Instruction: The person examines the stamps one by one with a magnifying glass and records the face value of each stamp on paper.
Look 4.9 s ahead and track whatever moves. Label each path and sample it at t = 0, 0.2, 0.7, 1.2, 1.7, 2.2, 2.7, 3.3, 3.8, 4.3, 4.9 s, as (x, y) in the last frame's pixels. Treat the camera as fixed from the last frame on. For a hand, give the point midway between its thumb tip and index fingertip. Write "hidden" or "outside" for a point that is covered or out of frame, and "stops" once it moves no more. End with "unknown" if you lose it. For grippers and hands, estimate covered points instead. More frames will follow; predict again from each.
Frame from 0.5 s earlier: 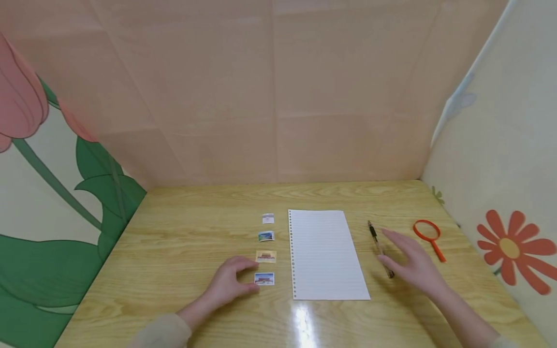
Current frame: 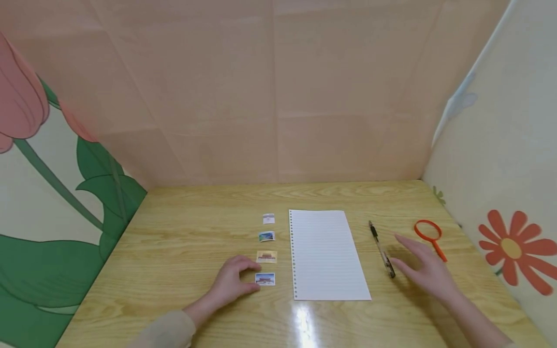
red magnifying glass: (431, 237) (431, 237) (431, 237) (431, 237) (431, 237) (431, 237) (431, 236) (430, 237) (428, 239) (427, 242) (411, 241)
right hand: (404, 250) (412, 250) (430, 250) (447, 249) (449, 250) (449, 248) (446, 249) (448, 248) (449, 248) (448, 248) (432, 246)

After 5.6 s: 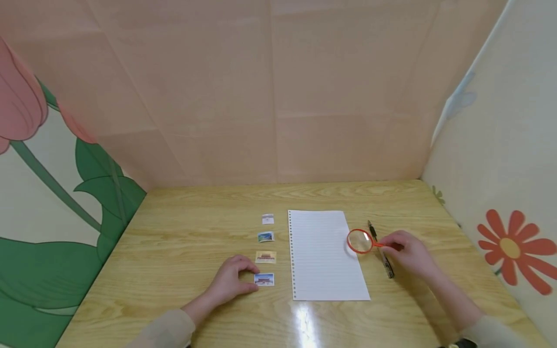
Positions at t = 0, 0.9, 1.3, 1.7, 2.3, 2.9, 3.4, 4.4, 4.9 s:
red magnifying glass: (369, 244) (300, 263) (280, 272) (273, 275) (271, 276) (272, 276) (272, 275) (339, 251) (380, 242)
right hand: (390, 248) (320, 263) (301, 270) (294, 273) (291, 275) (292, 275) (293, 275) (359, 256) (402, 248)

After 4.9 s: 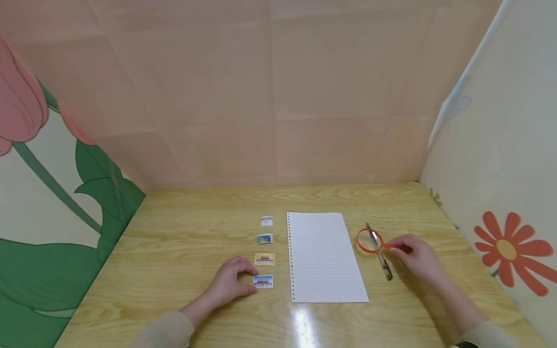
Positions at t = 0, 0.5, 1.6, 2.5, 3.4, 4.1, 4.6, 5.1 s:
red magnifying glass: (379, 244) (406, 242) (423, 241) stops
right hand: (400, 249) (428, 248) (442, 245) (444, 245) (417, 233) (388, 237) (386, 237) (382, 238)

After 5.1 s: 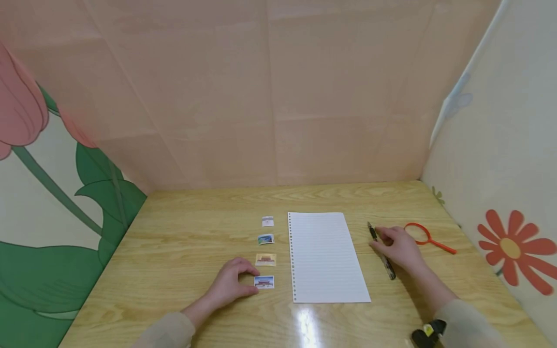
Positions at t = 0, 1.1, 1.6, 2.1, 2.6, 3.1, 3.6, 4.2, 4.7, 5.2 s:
black pen: (381, 250) (388, 252) (385, 251) (375, 247) (373, 241) (378, 236) (369, 235) (355, 236) (344, 233) (334, 228)
left hand: (269, 283) (270, 283) (269, 284) (269, 283) (269, 284) (270, 283) (291, 267) (324, 268) (321, 273) (320, 277)
right hand: (384, 237) (389, 237) (388, 233) (379, 230) (372, 228) (369, 226) (359, 229) (342, 233) (332, 233) (322, 229)

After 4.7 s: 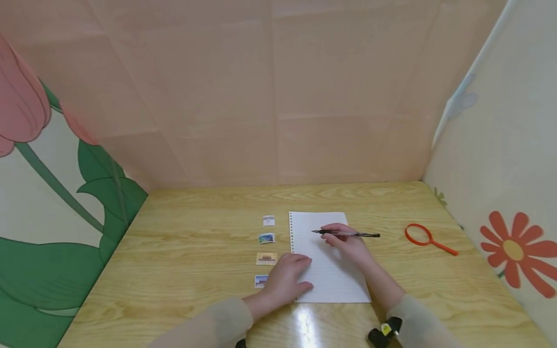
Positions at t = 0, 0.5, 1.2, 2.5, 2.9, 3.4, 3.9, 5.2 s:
black pen: (346, 233) (335, 228) (326, 221) (321, 224) (321, 225) (326, 221) (325, 222) (322, 226)
right hand: (333, 233) (323, 229) (319, 225) (316, 230) (316, 232) (321, 227) (320, 226) (319, 232)

